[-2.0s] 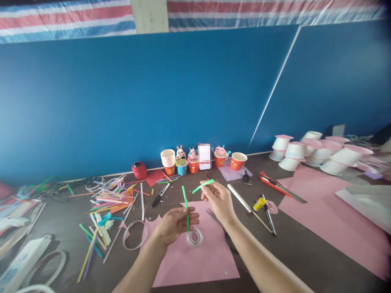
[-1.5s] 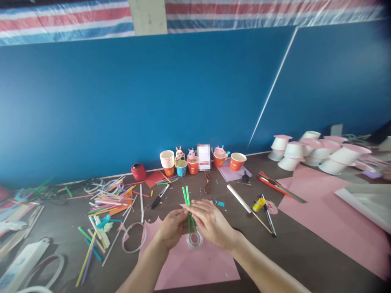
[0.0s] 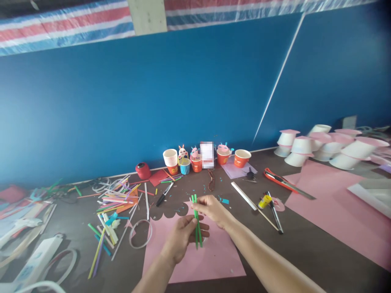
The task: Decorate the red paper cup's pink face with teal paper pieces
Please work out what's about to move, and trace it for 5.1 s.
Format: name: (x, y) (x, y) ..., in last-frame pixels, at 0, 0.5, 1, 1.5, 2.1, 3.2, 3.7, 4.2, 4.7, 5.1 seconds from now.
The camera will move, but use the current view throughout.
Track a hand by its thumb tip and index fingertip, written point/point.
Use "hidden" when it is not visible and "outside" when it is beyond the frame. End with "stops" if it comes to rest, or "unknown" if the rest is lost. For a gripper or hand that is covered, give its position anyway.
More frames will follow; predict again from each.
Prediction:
pair of green straws: (197, 221) (199, 229) (196, 217) (183, 204) (183, 210) (172, 202) (168, 198) (168, 207) (171, 208) (171, 209)
black-handled scissors: (234, 229) (234, 229) (234, 229) (234, 229) (234, 229) (233, 228) (203, 240) (194, 237) (195, 235) (196, 235)
left hand: (197, 217)/(202, 219) (199, 214)/(204, 217) (196, 206)/(198, 207) (183, 198)/(183, 197) (182, 199)/(184, 203) (169, 189)/(170, 190) (162, 187)/(165, 190) (166, 197)/(172, 204) stops
right hand: (192, 205)/(196, 212) (192, 200)/(191, 205) (194, 195)/(193, 199) (192, 222)/(192, 230) (195, 232)/(194, 240) (246, 236)/(244, 236) (205, 250)/(197, 251) (195, 241)/(187, 250) (195, 237)/(192, 246) (195, 237)/(190, 241)

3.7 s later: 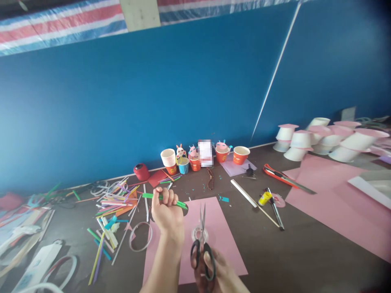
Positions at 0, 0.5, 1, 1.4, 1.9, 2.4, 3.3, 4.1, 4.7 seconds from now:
pair of green straws: (165, 200) (165, 210) (168, 211) (168, 212) (167, 211) (192, 227) (173, 220) (177, 210) (178, 208)
black-handled scissors: (202, 242) (193, 239) (194, 236) (195, 236) (200, 236) (245, 228) (238, 215) (243, 224) (243, 224)
small clear tape roll: (199, 236) (199, 236) (199, 236) (199, 236) (199, 236) (199, 235) (158, 214) stops
left hand: (159, 189)/(162, 192) (162, 200)/(169, 206) (165, 202)/(172, 208) (164, 202)/(171, 208) (162, 200)/(167, 206) (205, 245)/(196, 222) (179, 211)/(181, 211) (175, 199)/(180, 198) (174, 198)/(179, 202)
right hand: (205, 251)/(197, 253) (194, 243)/(187, 252) (194, 239)/(191, 248) (194, 238)/(190, 243) (198, 236)/(199, 246) (246, 232)/(258, 235) (237, 223)/(237, 225) (183, 226)/(188, 235) (181, 218)/(185, 227)

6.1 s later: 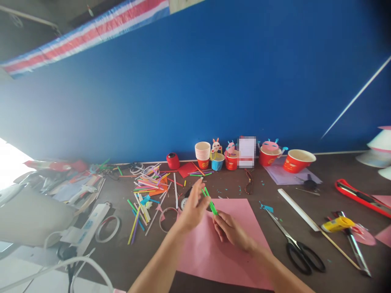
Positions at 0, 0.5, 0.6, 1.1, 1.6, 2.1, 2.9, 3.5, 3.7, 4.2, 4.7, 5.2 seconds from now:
left hand: (206, 196)/(202, 181) (150, 187)/(154, 181) (148, 186)/(153, 182) (150, 183)/(152, 181) (159, 175)/(156, 172) (140, 175)/(140, 177) (153, 184)/(154, 185) (148, 181)/(148, 177) (141, 181)/(143, 178) (151, 184)/(154, 183) (146, 184)/(150, 180) (160, 173)/(162, 171)

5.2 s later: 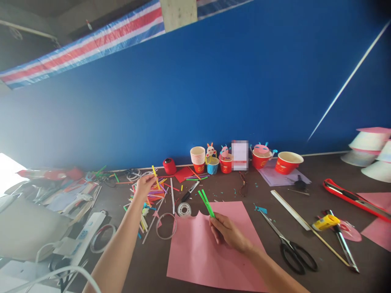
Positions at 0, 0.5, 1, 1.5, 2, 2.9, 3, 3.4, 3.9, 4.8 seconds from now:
pair of green straws: (207, 204) (209, 205) (208, 205) (207, 205) (207, 206) (207, 206) (206, 206) (207, 207) (208, 205) (219, 197)
short yellow straw: (156, 177) (189, 196) (164, 198) stops
long yellow straw: hidden hidden hidden hidden hidden hidden (124, 206) (129, 203) (132, 206) (136, 211)
white straw: hidden hidden hidden hidden hidden hidden hidden hidden (129, 204) (219, 206)
left hand: (157, 178)/(158, 177) (189, 192)/(187, 192) (140, 205)/(143, 202) (132, 221)/(130, 218) (147, 218)/(143, 220) unknown
right hand: (210, 217)/(213, 226) (211, 216)/(213, 226) (211, 217)/(213, 227) (210, 218)/(211, 228) (210, 218)/(212, 228) (210, 219)/(212, 228) (210, 219)/(213, 228) (211, 219)/(213, 229) (211, 217)/(213, 227) (218, 212)/(213, 216)

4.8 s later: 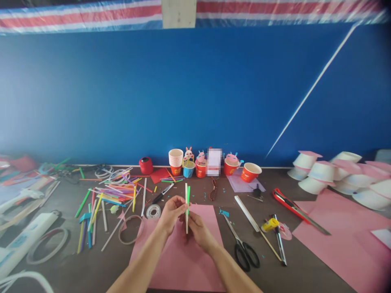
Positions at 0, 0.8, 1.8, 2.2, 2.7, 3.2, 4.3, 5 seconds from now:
pair of green straws: (189, 199) (182, 205) (178, 210) (177, 216) (189, 237) (188, 239) (192, 251) (189, 247)
white straw: (186, 208) (184, 211) (178, 209) (178, 219) (189, 240) (188, 241) (191, 252) (188, 249)
left hand: (188, 204)/(185, 203) (185, 205)/(186, 205) (175, 199)/(179, 195) (174, 200)/(178, 200) (193, 219)/(199, 224) (195, 221)/(198, 225) (201, 228)/(201, 237) (200, 224)/(206, 231)
right hand: (185, 214)/(180, 218) (185, 215)/(180, 218) (181, 223)/(180, 228) (183, 222)/(179, 225) (194, 216)/(189, 204) (196, 215)/(190, 211) (195, 221)/(196, 226) (196, 218)/(200, 225)

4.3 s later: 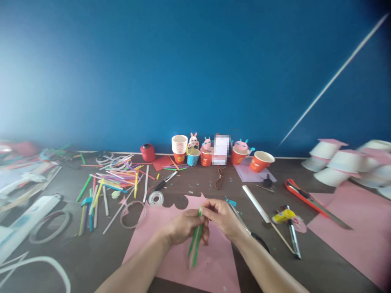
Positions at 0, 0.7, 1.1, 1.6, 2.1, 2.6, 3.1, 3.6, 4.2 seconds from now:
pair of green straws: (196, 238) (193, 234) (194, 232) (195, 233) (195, 232) (195, 254) (195, 280) (193, 258) (189, 215)
small clear tape roll: (156, 199) (156, 199) (156, 199) (156, 199) (156, 199) (156, 199) (156, 199) (165, 186) (205, 197)
white straw: (195, 240) (192, 237) (193, 234) (195, 235) (194, 234) (194, 255) (195, 280) (193, 259) (190, 219)
left hand: (206, 215)/(207, 225) (205, 211)/(211, 219) (203, 209)/(205, 216) (204, 211)/(206, 220) (206, 212)/(208, 218) (209, 251)/(210, 265) (211, 287)/outside (211, 255)/(211, 267) (192, 196)/(194, 199)
right hand: (200, 208)/(201, 213) (201, 205)/(206, 213) (203, 203)/(203, 213) (201, 206)/(202, 212) (201, 205)/(205, 212) (203, 198)/(200, 201) (163, 205)/(158, 198) (167, 194)/(167, 189) (212, 208)/(207, 201)

